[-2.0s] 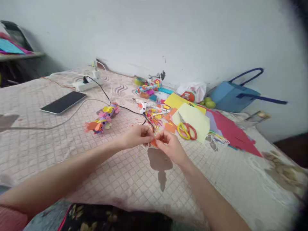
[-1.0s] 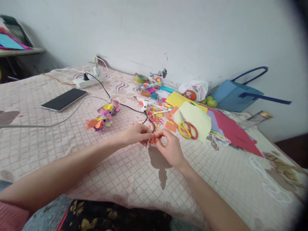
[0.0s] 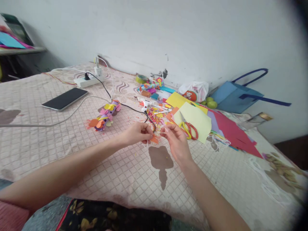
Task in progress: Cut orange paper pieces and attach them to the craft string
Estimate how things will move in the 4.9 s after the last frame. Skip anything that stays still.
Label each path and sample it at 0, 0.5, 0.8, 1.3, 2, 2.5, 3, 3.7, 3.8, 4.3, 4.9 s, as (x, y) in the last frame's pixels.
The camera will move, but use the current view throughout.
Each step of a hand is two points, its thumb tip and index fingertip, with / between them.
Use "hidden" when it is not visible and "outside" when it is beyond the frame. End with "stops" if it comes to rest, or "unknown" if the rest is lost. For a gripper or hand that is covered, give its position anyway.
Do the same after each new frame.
right hand: (166, 129)/(166, 129) (211, 119)/(202, 131) (162, 132)/(162, 130) (157, 137)/(158, 135) (156, 138)/(158, 135) (155, 138)/(158, 134) (156, 139)/(157, 134) (157, 139)/(157, 133) (157, 139)/(157, 132) (157, 138)/(157, 132) (195, 122)/(190, 134)

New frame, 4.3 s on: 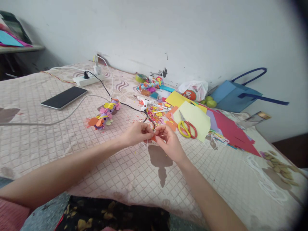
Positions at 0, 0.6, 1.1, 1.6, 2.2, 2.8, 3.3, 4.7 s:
orange paper piece on white string: (154, 136) (152, 132) (152, 133) (152, 132) (154, 133) (154, 135) (156, 131) (152, 129)
left hand: (155, 136)/(154, 138) (153, 133)/(151, 135) (152, 132)/(151, 134) (153, 133)/(152, 134) (155, 136)/(154, 136) (155, 137)/(154, 137) (153, 132)/(154, 136) (150, 127)/(152, 129)
right hand: (156, 136)/(156, 131) (194, 120)/(189, 132) (155, 138)/(152, 130) (156, 135)/(154, 133) (157, 133)/(160, 129) (157, 132)/(160, 128) (162, 129)/(161, 126) (181, 121)/(178, 132)

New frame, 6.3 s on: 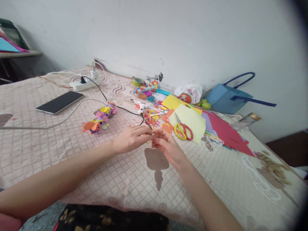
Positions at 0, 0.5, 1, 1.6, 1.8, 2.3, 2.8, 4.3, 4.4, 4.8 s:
orange paper piece on white string: (153, 137) (153, 138) (154, 137) (153, 138) (153, 138) (155, 139) (153, 139) (150, 131) (143, 123) (131, 112)
left hand: (149, 139)/(154, 140) (153, 137)/(153, 137) (151, 140)/(153, 138) (152, 138)/(152, 140) (152, 137)/(152, 139) (152, 139)/(153, 138) (153, 138)/(152, 138) (148, 131)/(147, 135) (141, 124)/(141, 126) (129, 116)/(129, 118)
right hand: (154, 139)/(155, 134) (155, 138)/(157, 132) (155, 138)/(157, 131) (154, 138)/(156, 132) (155, 138)/(157, 133) (157, 135)/(157, 132) (154, 139)/(156, 132) (163, 129)/(161, 130) (159, 121)/(156, 127) (139, 106)/(144, 111)

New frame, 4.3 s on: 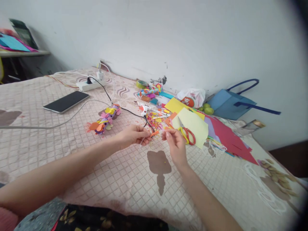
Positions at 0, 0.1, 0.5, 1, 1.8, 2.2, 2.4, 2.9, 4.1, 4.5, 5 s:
orange paper piece on white string: (154, 134) (148, 126) (136, 114) (131, 111) (133, 115) (133, 115) (133, 116) (134, 116) (134, 114) (135, 114) (139, 119)
white hot glue gun: (143, 108) (143, 108) (142, 108) (151, 99) (154, 121) (154, 122) (154, 122) (153, 122) (151, 102) (138, 100) (138, 105)
left hand: (153, 134)/(151, 138) (146, 126)/(145, 129) (133, 118)/(134, 120) (130, 114)/(131, 118) (133, 115)/(133, 119) (134, 115)/(133, 120) (134, 116)/(134, 120) (134, 116)/(133, 120) (133, 115)/(133, 120) (134, 115)/(133, 120) (137, 120)/(137, 125)
right hand: (168, 133)/(165, 133) (164, 125)/(160, 130) (143, 108)/(147, 114) (150, 101)/(151, 103) (154, 132)/(158, 140) (153, 133)/(152, 133) (153, 133)/(151, 130) (153, 133)/(151, 129) (150, 108)/(151, 113) (138, 107)/(139, 108) (148, 114)/(147, 106)

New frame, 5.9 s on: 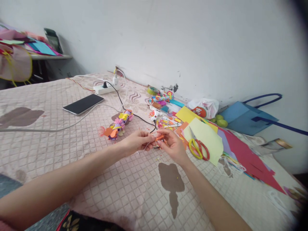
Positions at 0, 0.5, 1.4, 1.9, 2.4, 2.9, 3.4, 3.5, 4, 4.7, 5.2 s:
orange paper piece on white string: (159, 137) (159, 138) (160, 139) (158, 140) (159, 139) (158, 139) (158, 137) (159, 137) (158, 140) (159, 135) (174, 132)
left hand: (158, 138)/(156, 143) (158, 139)/(155, 143) (158, 144)/(156, 144) (158, 142)/(155, 144) (157, 143)/(155, 145) (157, 141)/(155, 143) (158, 140)/(154, 141) (158, 140)/(155, 141) (158, 140)/(155, 142) (158, 137)/(154, 139) (175, 135)/(171, 136)
right hand: (159, 142)/(158, 132) (159, 142)/(157, 133) (159, 141)/(158, 132) (161, 138)/(158, 133) (158, 142)/(157, 133) (170, 133)/(164, 130) (173, 139)/(169, 139) (167, 142)/(164, 140) (162, 141)/(157, 139) (198, 141)/(193, 147) (198, 141)/(197, 136)

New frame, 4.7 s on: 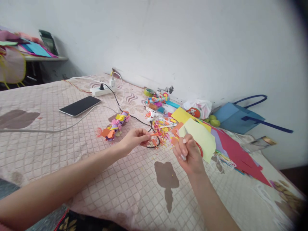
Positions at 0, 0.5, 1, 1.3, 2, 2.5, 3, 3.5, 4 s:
orange paper piece on white string: (154, 135) (168, 132) (174, 138) (169, 134) (169, 138) (169, 137) (170, 138) (166, 137) (166, 139)
left hand: (154, 137)/(150, 138) (169, 134)/(165, 135) (173, 140)/(168, 140) (167, 137)/(164, 139) (168, 139)/(165, 141) (167, 139)/(164, 141) (168, 142)/(165, 143) (165, 139)/(163, 142) (166, 140)/(165, 144)
right hand: (189, 139)/(185, 145) (189, 139)/(189, 135) (180, 145)/(180, 133) (185, 145)/(184, 133) (181, 150)/(178, 137) (187, 149)/(184, 139) (189, 143)/(184, 134) (185, 137)/(183, 144) (181, 138)/(176, 140)

